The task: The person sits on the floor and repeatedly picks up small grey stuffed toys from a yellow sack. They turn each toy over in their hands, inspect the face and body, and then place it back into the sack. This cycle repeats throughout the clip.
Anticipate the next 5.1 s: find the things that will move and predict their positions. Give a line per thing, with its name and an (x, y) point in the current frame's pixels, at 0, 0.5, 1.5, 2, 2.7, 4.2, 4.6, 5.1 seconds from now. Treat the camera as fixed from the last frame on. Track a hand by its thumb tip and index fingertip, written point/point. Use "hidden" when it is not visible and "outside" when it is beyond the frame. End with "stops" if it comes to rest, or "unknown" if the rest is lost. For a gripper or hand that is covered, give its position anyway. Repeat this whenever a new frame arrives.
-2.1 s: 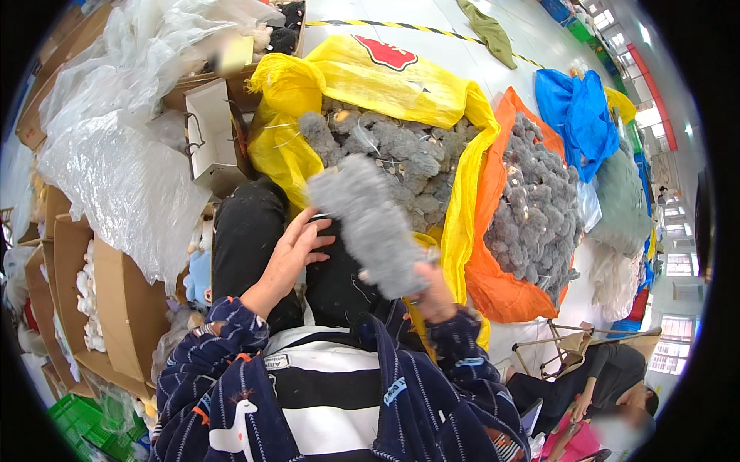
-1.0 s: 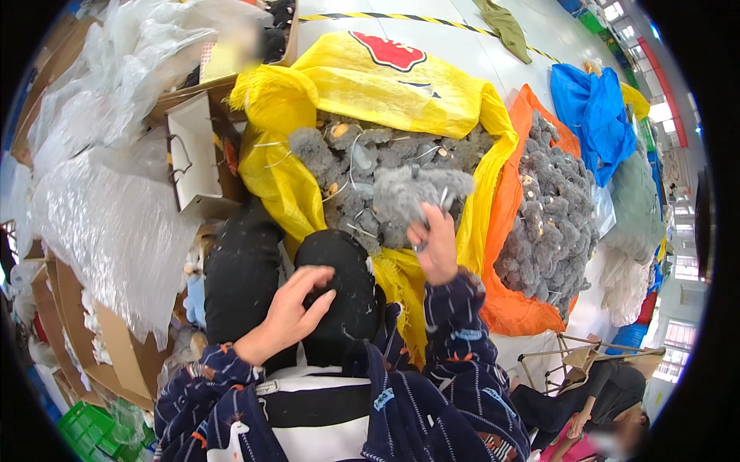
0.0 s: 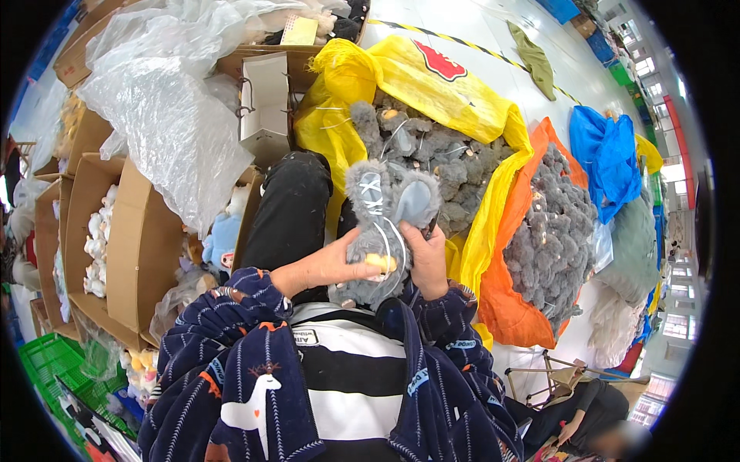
grey plush bunny doll: (384, 231) (366, 217) (384, 216) stops
small dark thread snips: (432, 225) (432, 235) (443, 216) (416, 179) (412, 167) hidden hidden (430, 190)
left hand: (378, 267)/(379, 235) (366, 254)/(375, 241) (373, 265)/(377, 242) stops
right hand: (402, 225)/(402, 214) (406, 231)/(410, 221) (422, 214)/(430, 195) (398, 176)/(406, 157) (392, 161)/(397, 163) (403, 182)/(400, 180) (399, 181)/(396, 179) (439, 167)/(423, 164)

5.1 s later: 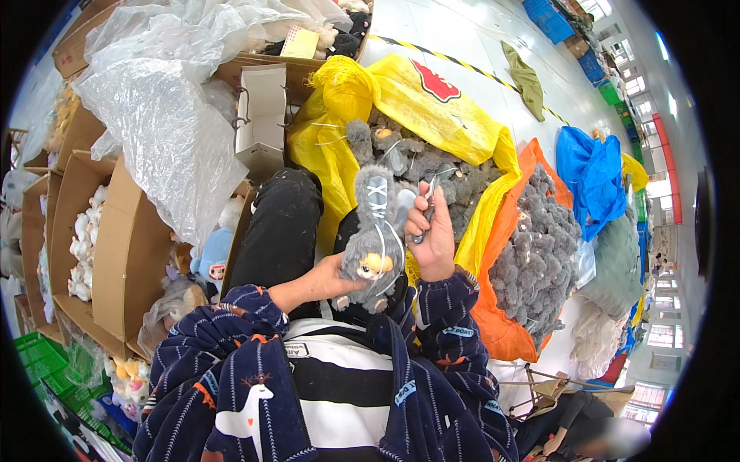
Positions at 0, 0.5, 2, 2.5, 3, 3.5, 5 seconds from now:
grey plush bunny doll: (376, 238) (356, 225) (361, 226) (361, 232) (361, 234) stops
small dark thread snips: (425, 216) (391, 286) (373, 277) (399, 272) (389, 273) (387, 270) (396, 267)
left hand: (366, 285)/(370, 265) (360, 257)/(366, 247) (362, 237)/(362, 217) (363, 235)/(366, 220) (363, 235)/(369, 222) stops
right hand: (435, 194)/(419, 190) (382, 286)/(388, 268) (369, 280)/(376, 266) (389, 276)/(391, 259) (384, 278)/(390, 260) (380, 272)/(388, 256) (375, 273)/(380, 256)

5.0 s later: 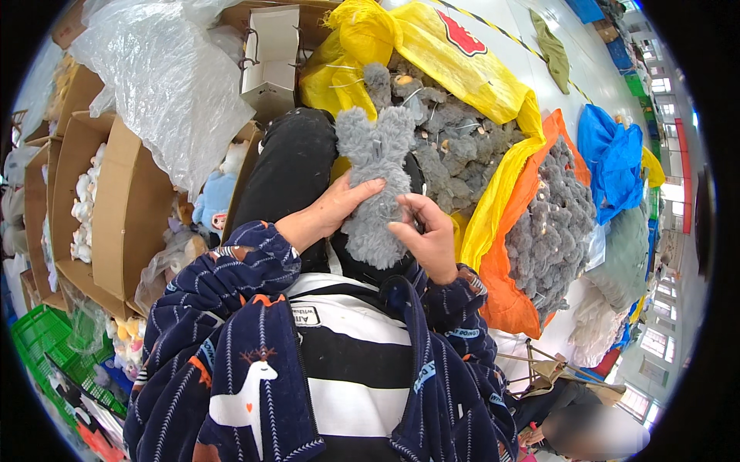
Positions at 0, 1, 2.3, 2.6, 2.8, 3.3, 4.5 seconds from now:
grey plush bunny doll: (377, 185) (377, 183) (371, 187) (373, 189) (376, 192) (561, 213) hidden
small dark thread snips: (414, 219) (390, 196) (411, 236) (411, 236) (430, 219) hidden hidden
left hand: (381, 182)/(386, 171) (371, 171)/(383, 172) (369, 192)/(369, 172) (365, 184)/(367, 166) (358, 197)/(369, 169) (365, 196)/(376, 175) (378, 188)/(386, 173)
right hand: (390, 224)/(396, 206) (388, 196)/(394, 190) (412, 242)/(405, 236) (396, 247)/(390, 237) (410, 231)/(406, 230) (568, 261)/(573, 257) (394, 103)/(401, 97)

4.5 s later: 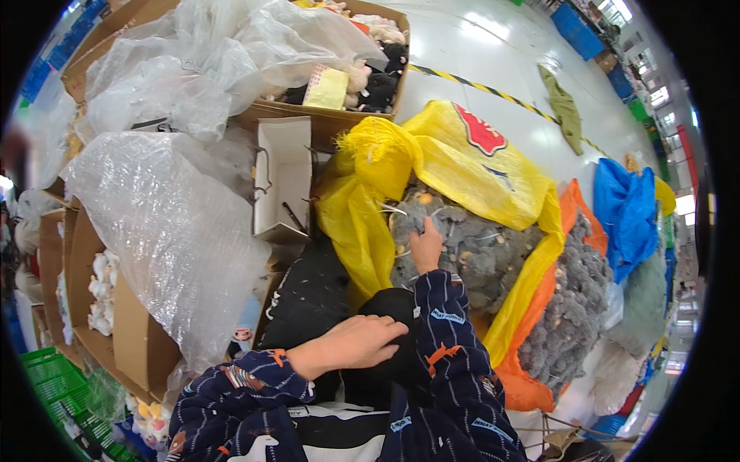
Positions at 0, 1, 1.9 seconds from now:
grey plush bunny doll: (423, 217) (390, 362) (385, 366)
left hand: (394, 349)/(402, 332) (380, 353)/(389, 337) (362, 336)/(377, 335)
right hand: (413, 228)/(420, 221) (410, 376)/(414, 353) (397, 362)/(399, 347)

